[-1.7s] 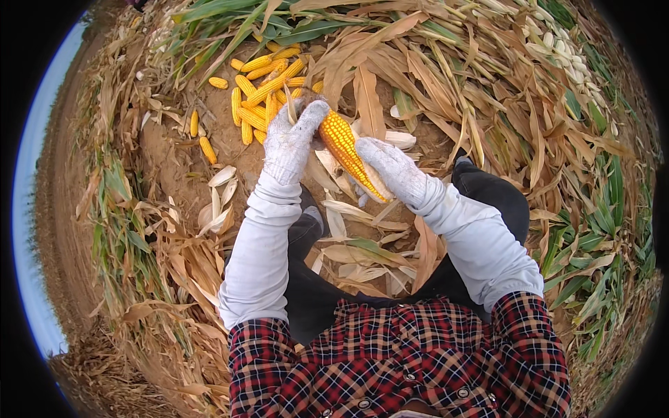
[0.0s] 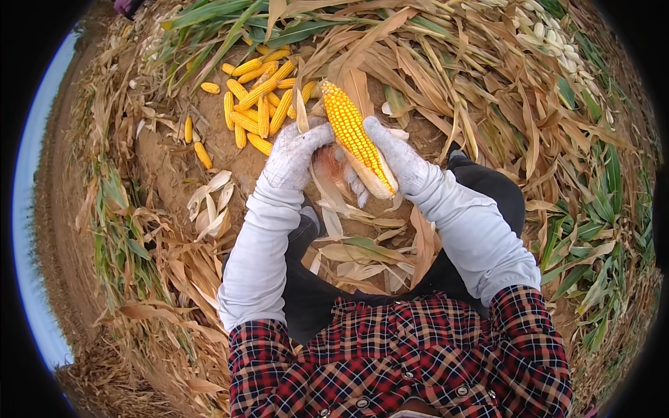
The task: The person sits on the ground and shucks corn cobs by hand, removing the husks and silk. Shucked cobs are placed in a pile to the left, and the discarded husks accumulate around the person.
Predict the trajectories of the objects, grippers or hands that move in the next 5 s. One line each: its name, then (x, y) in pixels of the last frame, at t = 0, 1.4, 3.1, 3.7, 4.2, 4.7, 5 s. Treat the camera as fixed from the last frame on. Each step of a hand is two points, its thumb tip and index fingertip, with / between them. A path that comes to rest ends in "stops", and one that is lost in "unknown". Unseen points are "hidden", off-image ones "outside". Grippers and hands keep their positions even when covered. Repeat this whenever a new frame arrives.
yellow corn cob: (355, 138) (374, 135) (378, 151) (377, 131) (372, 159) (371, 164) (377, 147)
small wooden husking pick: (301, 113) (340, 131) (341, 127) (340, 130) (340, 133) (354, 138) (342, 143)
left hand: (329, 128)/(339, 124) (362, 144)/(355, 139) (360, 136)/(358, 135) (389, 170)/(358, 137) (362, 140)/(359, 123) (362, 143)/(356, 131) (352, 145)/(347, 134)
right hand: (371, 115)/(337, 145) (376, 115)/(361, 115) (381, 127)/(364, 121) (390, 106)/(372, 106) (375, 116)/(358, 120) (371, 120)/(355, 125) (388, 103)/(371, 113)

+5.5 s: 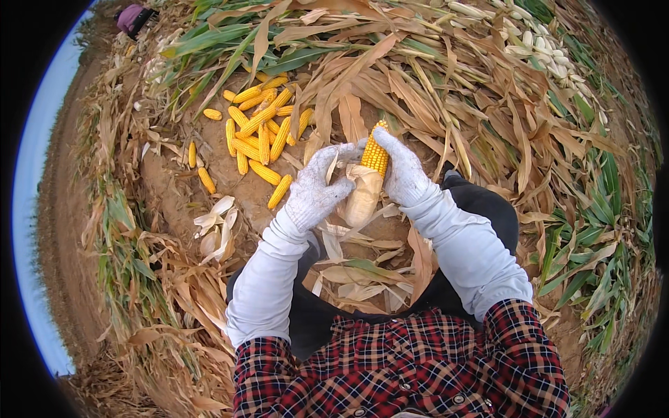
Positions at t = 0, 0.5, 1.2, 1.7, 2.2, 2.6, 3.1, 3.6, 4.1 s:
yellow corn cob: (369, 172) (380, 167) (390, 135) (339, 200) (355, 213) (358, 213) (357, 214) (345, 213) (329, 217)
pale corn husk bundle: hidden hidden (319, 154) (248, 177) (277, 171) (280, 170) (280, 170) (265, 170) (251, 182)
left hand: (351, 183)/(348, 150) (353, 182)/(357, 170) (303, 174)/(323, 169) (257, 171)/(281, 167) (296, 171)/(317, 173) (297, 170)/(321, 175) (299, 172)/(319, 174) (284, 171)/(302, 171) (267, 177)/(284, 178)
right hand: (380, 131)/(362, 140) (393, 122)/(373, 134) (434, 108)/(420, 114) (381, 167)/(356, 176) (350, 227)/(349, 216) (351, 227)/(351, 212) (350, 227)/(352, 213) (340, 228)/(342, 215) (325, 230)/(327, 217)

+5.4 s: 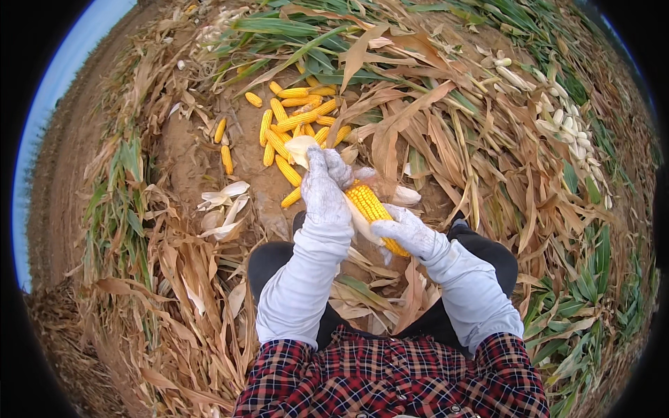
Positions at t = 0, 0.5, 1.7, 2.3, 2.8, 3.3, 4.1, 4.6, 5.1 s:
yellow corn cob: (375, 216) (386, 228) (375, 221) (377, 216) (375, 206) (417, 199) (412, 192) (341, 215) hidden
pale corn husk bundle: (314, 160) (333, 159) (306, 158) (305, 154) (310, 159) (313, 168) (358, 189) stops
left hand: (313, 146)/(329, 167) (337, 148)/(348, 168) (309, 147)/(326, 170) (312, 147)/(330, 163) (318, 148)/(334, 158) (297, 144)/(315, 155) (397, 214)/(397, 206) (345, 222)/(345, 228) (342, 226)/(339, 226)
right hand: (373, 225)/(362, 219) (386, 238)/(375, 231) (373, 232)/(367, 221) (366, 232)/(374, 215) (365, 223)/(383, 204) (417, 185)/(403, 192) (414, 188)/(404, 177) (400, 195)/(402, 181) (419, 182)/(413, 175)

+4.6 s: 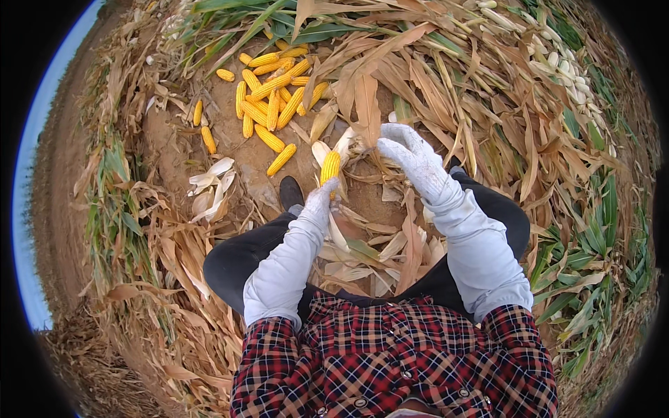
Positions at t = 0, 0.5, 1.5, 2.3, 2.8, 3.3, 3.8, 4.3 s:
corn ear in pale husk: (321, 157) (321, 157) (321, 157) (316, 156) (334, 160) (373, 154) (373, 151) (371, 159)
small wooden husking pick: hidden hidden hidden hidden hidden (293, 91) (328, 115) (328, 114)
left hand: (336, 179)/(336, 186) (334, 184)/(332, 184) (351, 201)/(348, 202) (318, 173)/(327, 180) (296, 160)/(291, 169) (308, 97)/(327, 111) (357, 125)/(345, 114) (351, 126)/(338, 112)
right hand: (383, 145)/(386, 129) (403, 129)/(398, 122) (415, 139)/(403, 135) (406, 139)/(396, 137) (359, 174)/(365, 133) (360, 158)/(358, 142) (349, 160)/(366, 144) (348, 159)/(359, 141)

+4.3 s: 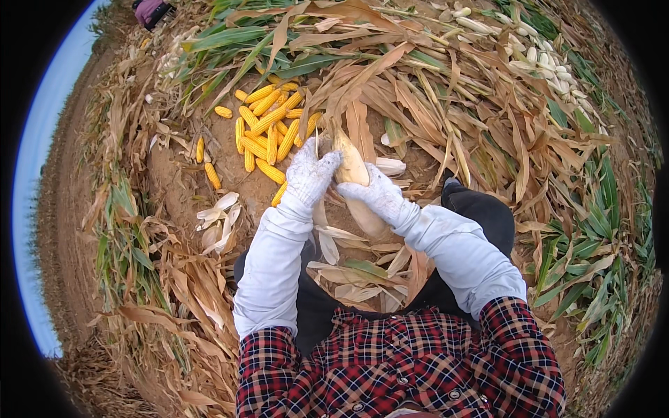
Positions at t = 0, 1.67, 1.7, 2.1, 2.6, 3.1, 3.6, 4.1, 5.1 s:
corn ear in pale husk: (356, 183) (401, 132) (398, 135) (364, 160) (349, 182) (339, 186) (343, 184) (348, 177) (399, 131)
small wooden husking pick: (317, 146) (287, 157) (302, 160) (309, 143) (288, 145) (278, 150) (287, 145) (302, 135) (364, 216)
left hand: (338, 155)/(325, 143) (301, 156)/(299, 151) (313, 161)/(310, 154) (330, 146)/(333, 137) (307, 153)/(319, 143) (294, 152)/(306, 149) (296, 144)/(311, 142) (305, 141)/(320, 138) (361, 233)/(363, 234)
right hand: (339, 186)/(348, 168) (399, 126)/(397, 117) (396, 128)/(394, 118) (363, 153)/(355, 144) (352, 164)/(332, 174) (341, 169)/(324, 179) (345, 163)/(324, 171) (350, 158)/(332, 151) (410, 109)/(402, 110)

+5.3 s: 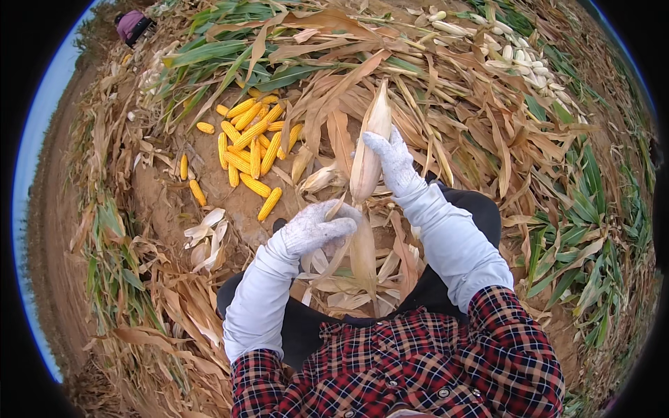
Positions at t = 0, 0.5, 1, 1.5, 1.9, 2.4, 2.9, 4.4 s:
corn ear in pale husk: (371, 144) (342, 188) (339, 191) (334, 180) (340, 158) (369, 148) (378, 150) (350, 213)
small wooden husking pick: (336, 208) (299, 159) (298, 160) (282, 155) (285, 152) (317, 219) (291, 239) hidden
left hand: (348, 224)/(352, 219) (325, 162)/(320, 151) (316, 162)/(312, 158) (300, 153)/(303, 151) (303, 152)/(309, 152) (325, 232)/(330, 224) (313, 238)/(316, 241) (365, 220)/(364, 207)
right hand: (367, 136)/(367, 127) (333, 188)/(326, 163) (331, 194)/(324, 167) (333, 177)/(333, 151) (331, 173)/(330, 162) (370, 129)/(365, 133) (388, 130)/(377, 130) (335, 240)/(337, 198)

